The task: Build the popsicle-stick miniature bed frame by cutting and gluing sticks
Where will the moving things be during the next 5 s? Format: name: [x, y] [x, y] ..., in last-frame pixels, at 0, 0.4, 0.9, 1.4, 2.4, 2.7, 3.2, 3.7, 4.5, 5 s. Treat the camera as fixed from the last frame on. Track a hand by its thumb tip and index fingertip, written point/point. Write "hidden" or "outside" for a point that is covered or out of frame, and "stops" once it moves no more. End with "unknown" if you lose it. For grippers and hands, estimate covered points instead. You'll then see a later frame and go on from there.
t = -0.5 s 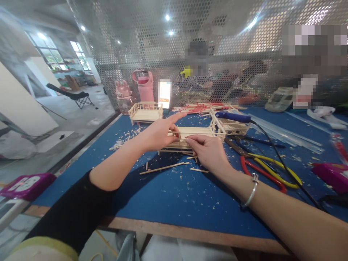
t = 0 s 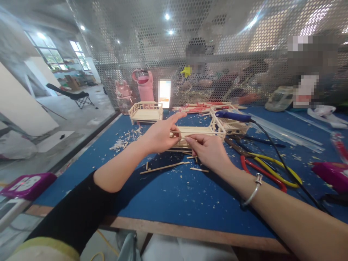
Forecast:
left hand: [179, 139]/[186, 115] [179, 139]/[186, 113] [178, 139]/[186, 114] [178, 139]/[187, 114] [178, 139]/[187, 114] [175, 140]/[188, 114] [179, 139]/[192, 108] [182, 144]/[197, 113] [179, 140]/[187, 110] [184, 138]/[188, 110]
right hand: [187, 139]/[183, 142] [189, 139]/[188, 149] [188, 141]/[187, 150] [187, 143]/[185, 144] [188, 144]/[182, 142] [195, 143]/[189, 139] [197, 142]/[191, 140] [197, 141]/[191, 139] [188, 141]/[184, 143] [188, 138]/[184, 140]

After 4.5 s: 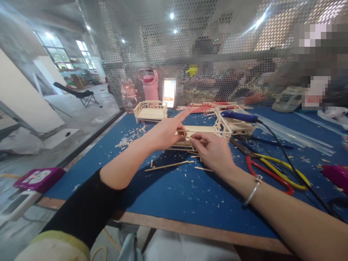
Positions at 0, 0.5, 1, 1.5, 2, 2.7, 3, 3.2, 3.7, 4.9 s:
right hand: [193, 139]/[189, 141] [193, 136]/[188, 139] [206, 143]/[197, 143] [193, 147]/[189, 148] [193, 142]/[190, 143] [201, 143]/[192, 140] [194, 149]/[199, 155] [192, 148]/[190, 147] [194, 143]/[191, 143] [193, 140]/[190, 140]

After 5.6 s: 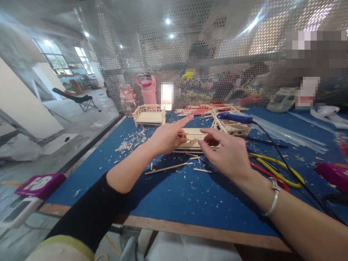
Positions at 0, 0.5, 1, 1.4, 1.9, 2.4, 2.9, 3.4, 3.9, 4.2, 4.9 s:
blue hot glue gun: [235, 118] [235, 118] [235, 118] [235, 118] [235, 118] [235, 118] [229, 117] [242, 92] [227, 133] [225, 136] [223, 139]
right hand: [201, 140]/[197, 138] [236, 129]/[236, 134] [194, 139]/[192, 145] [190, 139]/[190, 142] [202, 144]/[200, 148] [239, 107]/[240, 110] [223, 122]/[229, 116] [240, 105]/[242, 101] [232, 141]/[229, 149] [230, 144]/[229, 159] [227, 148]/[225, 155]

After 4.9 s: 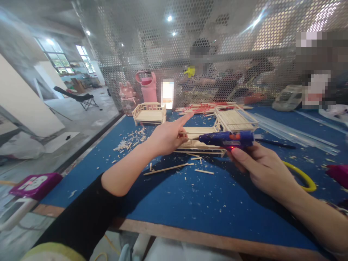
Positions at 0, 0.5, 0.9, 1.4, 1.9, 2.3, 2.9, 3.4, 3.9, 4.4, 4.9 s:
blue hot glue gun: [228, 139] [233, 141] [228, 156] [213, 160] [214, 160] [226, 142] [230, 141] [228, 140] [249, 106] [242, 118] [242, 118]
short thin wooden stick: [204, 171] [204, 171] [204, 171] [204, 171] [204, 171] [204, 171] [204, 171] [204, 171] [204, 171] [204, 171] [200, 155]
right hand: [231, 149]/[228, 155] [235, 151]/[231, 154] [228, 164]/[219, 152] [226, 170]/[211, 154] [224, 168]/[211, 153] [229, 153]/[224, 155] [231, 151]/[231, 156] [230, 150]/[227, 156] [247, 115]/[243, 107] [212, 168]/[212, 169] [216, 145]/[204, 144]

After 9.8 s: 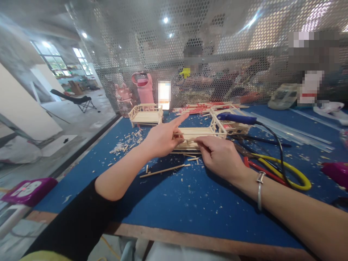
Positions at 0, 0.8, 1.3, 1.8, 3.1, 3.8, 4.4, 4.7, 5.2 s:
short thin wooden stick: [194, 141] [193, 140] [193, 140] [193, 140] [196, 142] [200, 143] [203, 146] [204, 171] hidden
left hand: [182, 140]/[187, 114] [181, 140]/[188, 115] [181, 139]/[188, 114] [181, 139]/[188, 115] [181, 139]/[188, 115] [181, 139]/[188, 115] [176, 120]/[173, 97] [140, 111]/[143, 117] [140, 130]/[146, 128]
right hand: [201, 144]/[192, 142] [200, 142]/[192, 141] [201, 142]/[194, 140] [201, 142]/[193, 139] [203, 143]/[195, 142] [206, 144]/[196, 142] [209, 148]/[199, 147] [213, 170]/[201, 176] outside

